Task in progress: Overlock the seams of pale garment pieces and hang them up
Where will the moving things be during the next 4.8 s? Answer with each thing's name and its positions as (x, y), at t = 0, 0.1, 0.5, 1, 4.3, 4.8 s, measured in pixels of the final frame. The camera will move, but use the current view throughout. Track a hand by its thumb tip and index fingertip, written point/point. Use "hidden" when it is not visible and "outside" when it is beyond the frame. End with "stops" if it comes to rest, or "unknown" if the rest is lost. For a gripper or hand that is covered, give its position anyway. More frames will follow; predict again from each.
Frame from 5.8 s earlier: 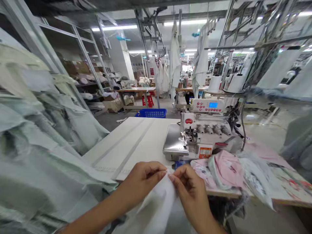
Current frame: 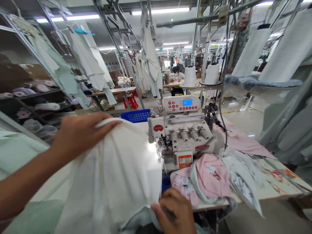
white and mint long-sleeved top: (119, 179) (117, 175) (134, 191) (122, 165) hidden (128, 165)
left hand: (111, 123)/(110, 119) (112, 112)/(109, 108) (125, 181)/(125, 164) unknown
right hand: (156, 205)/(154, 215) (157, 195)/(156, 206) (159, 188)/(164, 204) (154, 201)/(153, 220) unknown

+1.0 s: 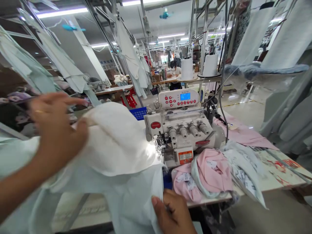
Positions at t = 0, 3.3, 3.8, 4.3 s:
white and mint long-sleeved top: (119, 166) hidden (125, 165) (124, 161)

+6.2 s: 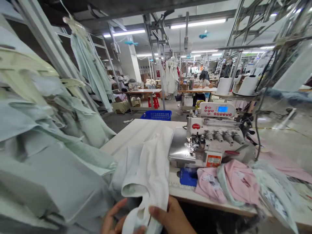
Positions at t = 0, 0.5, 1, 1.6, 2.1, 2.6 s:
white and mint long-sleeved top: (146, 175) (149, 190) (151, 210) (147, 211) (138, 219) (126, 231)
right hand: (150, 207)/(148, 197) (169, 214)/(166, 204) outside/(164, 228) (169, 209)/(169, 186) unknown

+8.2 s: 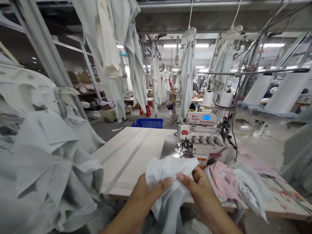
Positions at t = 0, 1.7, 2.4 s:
white and mint top with cat print: (170, 189) outside outside
left hand: (174, 181)/(174, 169) outside (124, 204)/(129, 207)
right hand: (177, 176)/(178, 167) outside (125, 202)/(129, 210)

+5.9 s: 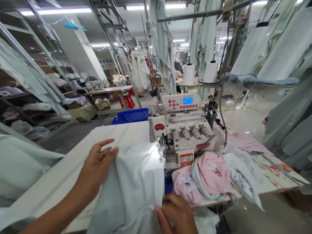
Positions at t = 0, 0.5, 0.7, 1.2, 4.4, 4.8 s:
white and mint top with cat print: (132, 192) (139, 184) (147, 183) (153, 184) (124, 177) (120, 168)
right hand: (159, 209)/(157, 221) (163, 184)/(170, 200) (164, 191)/(174, 207) (150, 198)/(168, 163) unknown

